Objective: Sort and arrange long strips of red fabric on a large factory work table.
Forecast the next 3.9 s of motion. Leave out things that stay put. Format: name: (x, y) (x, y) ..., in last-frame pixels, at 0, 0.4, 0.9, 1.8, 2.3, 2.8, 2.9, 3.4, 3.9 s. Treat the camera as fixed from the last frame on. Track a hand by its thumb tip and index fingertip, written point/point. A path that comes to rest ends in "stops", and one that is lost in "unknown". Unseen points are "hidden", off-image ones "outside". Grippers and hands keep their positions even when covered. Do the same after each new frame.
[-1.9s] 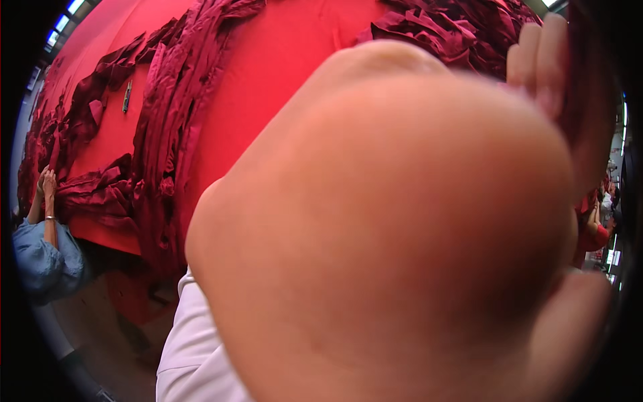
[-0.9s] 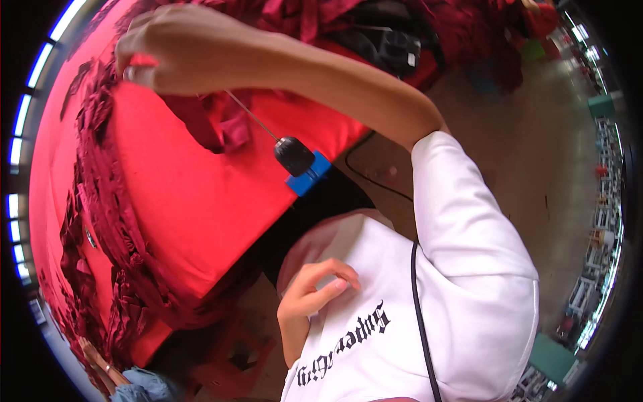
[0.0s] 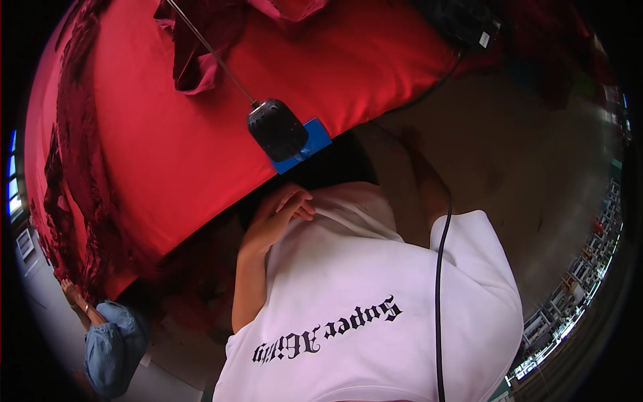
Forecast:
clear plastic water bottle with red handle: hidden hidden hidden (401, 214) (297, 353) outside hidden (110, 338) hidden
left hand: (303, 194)/(310, 200) (313, 191)/(320, 196) (349, 193)/(358, 200) (539, 364)/(542, 335) outside/(365, 386) unknown
right hand: (396, 132)/(404, 129) (394, 132)/(399, 129) (431, 160)/(435, 155) unknown

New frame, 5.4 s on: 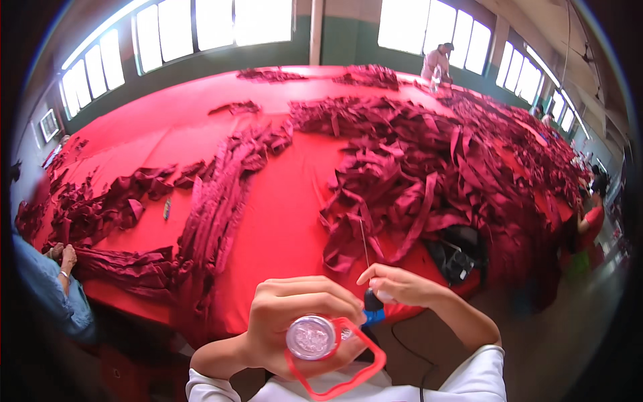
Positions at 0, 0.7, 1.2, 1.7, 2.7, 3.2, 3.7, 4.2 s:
clear plastic water bottle with red handle: (320, 340) (329, 372) (350, 376) (350, 372) (357, 364) (361, 365) (355, 367) (351, 366)
small white bottle cap: (385, 295) (351, 349) (352, 360) (348, 363) hidden hidden hidden hidden
left hand: (358, 344)/(359, 323) (350, 380)/(351, 361) (365, 381)/(358, 364) (363, 371)/(352, 359) (396, 380)/(409, 370) (372, 372)/(388, 360) (342, 361)/(355, 343) (325, 348)/(333, 325)
right hand: (370, 279)/(361, 287) (353, 373)/(336, 356) (362, 377)/(347, 367) (363, 366)/(343, 356) (312, 352)/(326, 343) (326, 337)/(339, 327) (333, 352)/(343, 337) (352, 356)/(359, 330)

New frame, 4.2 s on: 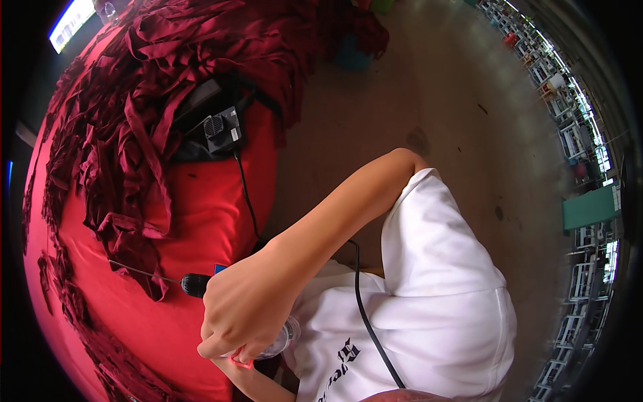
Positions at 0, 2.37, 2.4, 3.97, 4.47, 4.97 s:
dark red fabric strip: hidden (170, 265) (171, 266) (163, 257) (162, 258) (163, 282)
left hand: (253, 342)/(230, 321) (126, 237)/(140, 240) (126, 236)/(141, 240) (107, 250)/(114, 254) (110, 254)/(117, 258) (110, 262)/(116, 268)
right hand: (253, 365)/(227, 337) (340, 159)/(335, 164) (344, 151)/(339, 156) (109, 250)/(113, 247) (111, 252)/(115, 249) (115, 259)/(120, 254)

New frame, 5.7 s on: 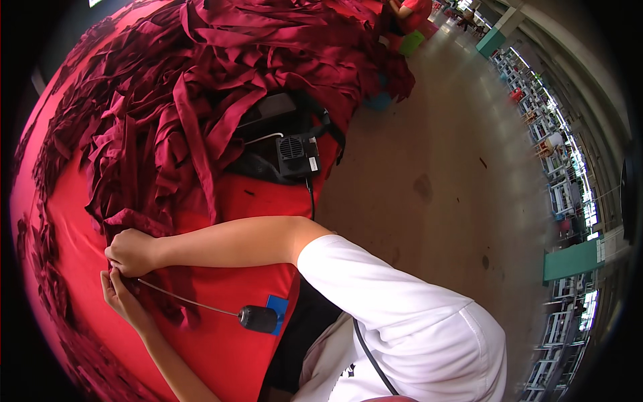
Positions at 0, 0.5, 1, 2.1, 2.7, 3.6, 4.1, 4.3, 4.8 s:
dark red fabric strip: (173, 296) (176, 298) (177, 292) (180, 284) stops
left hand: (109, 267)/(117, 278) (110, 265)/(121, 271) (114, 260)/(132, 277) (118, 255)/(133, 265) stops

